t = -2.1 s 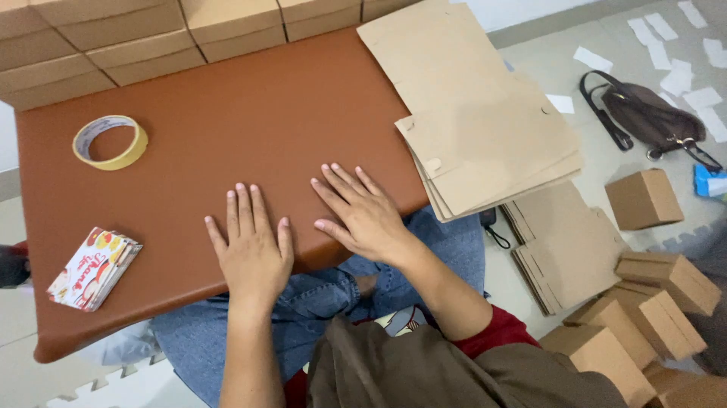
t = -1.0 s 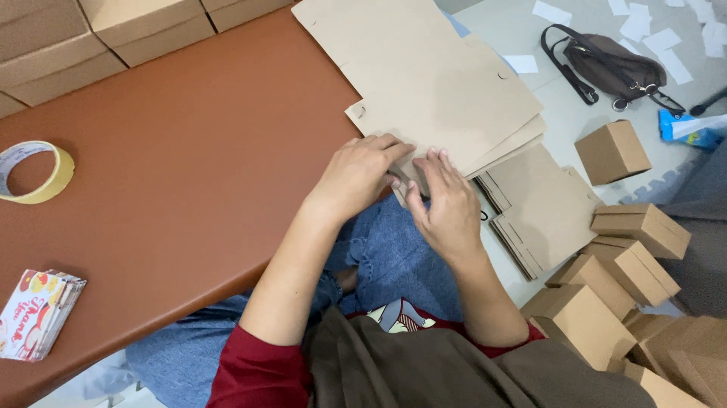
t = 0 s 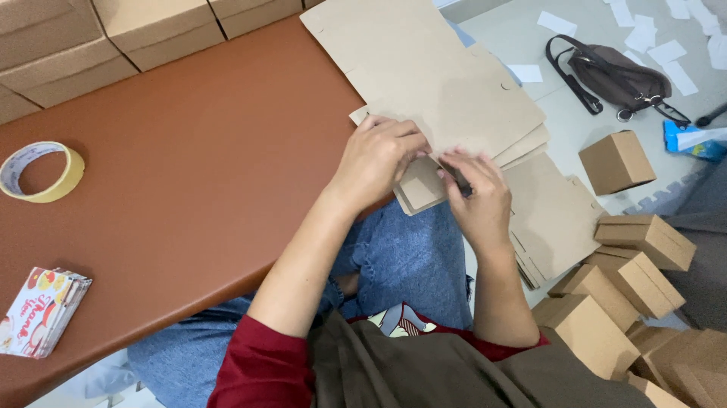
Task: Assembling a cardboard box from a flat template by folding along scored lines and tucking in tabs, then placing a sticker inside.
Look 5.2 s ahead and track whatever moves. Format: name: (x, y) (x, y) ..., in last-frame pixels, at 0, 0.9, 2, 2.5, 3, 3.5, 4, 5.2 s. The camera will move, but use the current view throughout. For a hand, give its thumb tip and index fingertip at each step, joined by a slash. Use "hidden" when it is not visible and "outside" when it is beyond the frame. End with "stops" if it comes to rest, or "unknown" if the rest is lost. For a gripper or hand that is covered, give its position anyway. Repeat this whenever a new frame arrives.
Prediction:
brown cardboard box template: (429, 82) (308, 166) (210, 166) (207, 164) (216, 167) (217, 169) (213, 209) (241, 180)
left hand: (427, 152)/(425, 156) (217, 256)/(239, 254) (187, 252)/(155, 229) (162, 260)/(162, 230) (239, 276)/(191, 226) (251, 286)/(197, 225) (130, 277)/(11, 275) (188, 171)/(141, 157)
right hand: (439, 171)/(438, 159) (374, 231)/(365, 224) (295, 235)/(277, 205) (192, 313)/(164, 259) (296, 227)/(290, 179) (296, 233)/(293, 178) (323, 238)/(312, 229) (287, 225)/(275, 198)

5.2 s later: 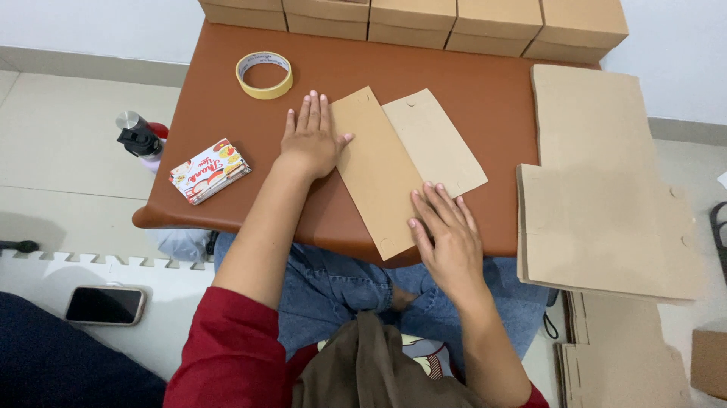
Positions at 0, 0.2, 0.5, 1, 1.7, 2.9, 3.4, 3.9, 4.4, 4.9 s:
brown cardboard box template: (392, 164) (392, 164) (389, 163) (390, 166) (381, 158) (396, 167) (357, 178) (349, 179) (345, 179) (360, 171)
left hand: (349, 132)/(323, 101) (358, 151)/(334, 119) (388, 204)/(372, 162) (384, 187)/(370, 149) (401, 205)/(407, 168) (350, 188)/(341, 182) (354, 245)/(310, 133) (361, 224)/(346, 173) (348, 204)/(340, 157) (346, 205)/(346, 154)
right hand: (410, 222)/(412, 195) (410, 222)/(412, 195) (401, 229)/(410, 202) (411, 229)/(431, 198) (412, 179)/(430, 154) (497, 182)/(496, 176) (364, 208)/(347, 193) (374, 190)/(386, 166) (362, 227)/(385, 165) (450, 170)/(450, 163)

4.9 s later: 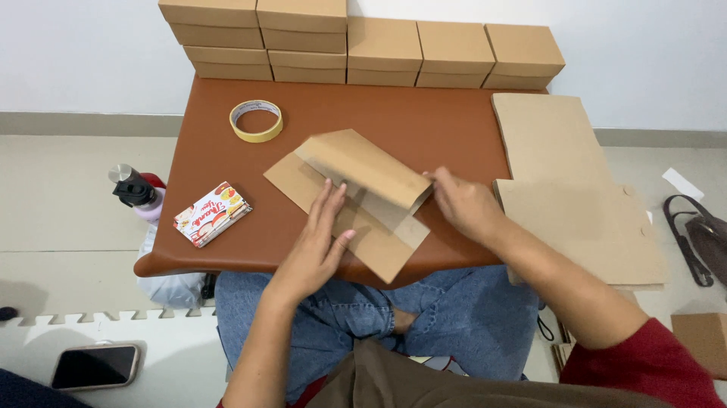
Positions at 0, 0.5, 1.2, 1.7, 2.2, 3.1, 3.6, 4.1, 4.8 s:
brown cardboard box template: (358, 198) (384, 142) (385, 159) (385, 154) (381, 156) (376, 153) stops
left hand: (351, 230)/(346, 184) (368, 209)/(365, 161) (378, 252)/(374, 237) (410, 246)/(394, 198) (400, 245)/(403, 226) (403, 227)/(392, 177) (410, 229)/(399, 199) stops
right hand: (437, 189)/(436, 183) (434, 108)/(443, 89) (461, 248)/(472, 224) (425, 260)/(451, 221) (398, 254)/(409, 215) (416, 222)/(415, 179) (422, 190)/(406, 166) (411, 168)/(421, 145) (405, 162)/(403, 129)

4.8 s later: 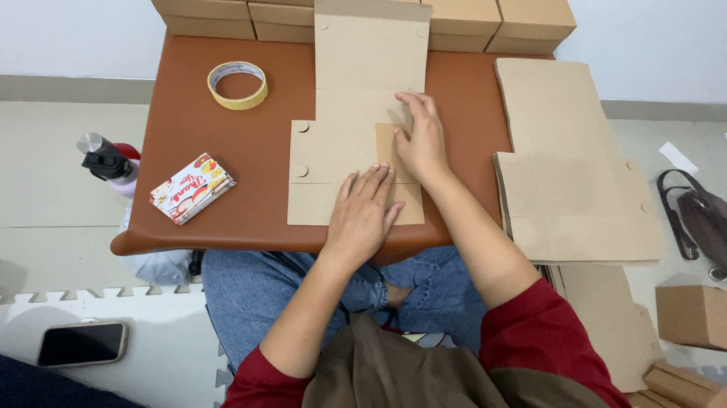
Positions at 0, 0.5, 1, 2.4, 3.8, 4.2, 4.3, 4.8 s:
brown cardboard box template: (366, 122) (364, 121) (365, 119) (367, 116) (373, 117) (374, 125) (376, 149) (376, 154)
left hand: (405, 205)/(393, 173) (400, 202)/(394, 174) (329, 210)/(278, 180) (346, 207)/(360, 189) (377, 179)/(358, 129) (380, 171)/(363, 132) (384, 190)/(369, 153) (373, 183)/(337, 139)
right hand: (399, 131)/(397, 95) (387, 119)/(391, 95) (391, 212)/(390, 177) (389, 211)/(377, 177) (375, 228)/(381, 181) (375, 252)/(386, 192) (380, 270)/(381, 213) (392, 261)/(380, 223)

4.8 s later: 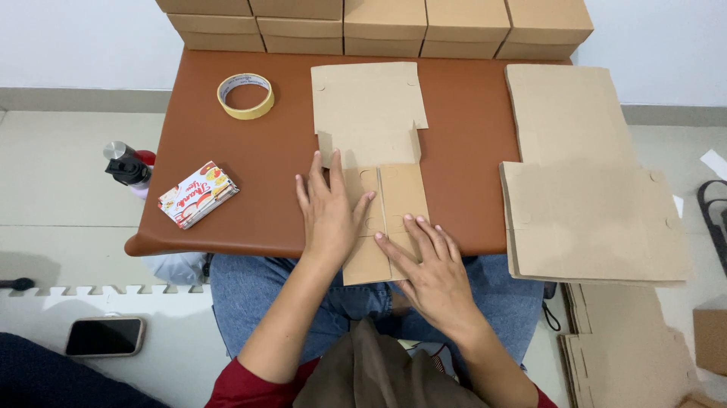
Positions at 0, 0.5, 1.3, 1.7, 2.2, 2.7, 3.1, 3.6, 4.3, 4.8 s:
brown cardboard box template: (374, 167) (374, 167) (380, 170) (377, 169) (379, 170) (379, 171) (379, 171) (381, 170) (385, 175) (344, 144)
left hand: (371, 195)/(336, 152) (373, 178)/(352, 149) (360, 141)/(341, 100) (374, 125)/(350, 101) (340, 98)/(335, 81) (339, 101)/(321, 63) (333, 108)/(337, 68) (334, 103)/(337, 69) (333, 86)/(334, 83) (227, 112)/(227, 113)
right hand: (388, 274)/(377, 236) (392, 271)/(384, 225) (410, 125)/(418, 98) (384, 110)/(394, 99) (410, 96)/(404, 76) (407, 92)/(412, 65) (402, 97)/(394, 70) (417, 94)/(401, 80) (438, 196)/(449, 213) (428, 106)/(441, 114)

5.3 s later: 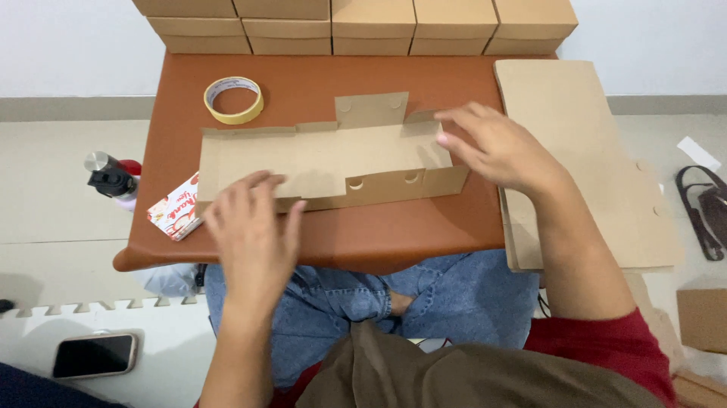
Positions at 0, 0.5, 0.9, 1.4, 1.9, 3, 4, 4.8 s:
brown cardboard box template: (336, 159) (338, 158) (331, 156) (330, 154) (331, 157) (349, 166) (372, 157) (378, 157)
left hand: (300, 205)/(282, 182) (398, 195)/(406, 194) (418, 210)/(409, 219) (413, 210)/(410, 218) (418, 207)/(410, 219) (426, 230)/(433, 233) (353, 244)/(352, 239) (358, 231)/(360, 231)
right hand: (439, 132)/(440, 120) (468, 191)/(469, 190) (436, 188)/(437, 185) (428, 192)/(432, 195) (429, 198)/(431, 204) (451, 152)/(442, 144) (377, 226)/(372, 200) (370, 230)/(373, 241)

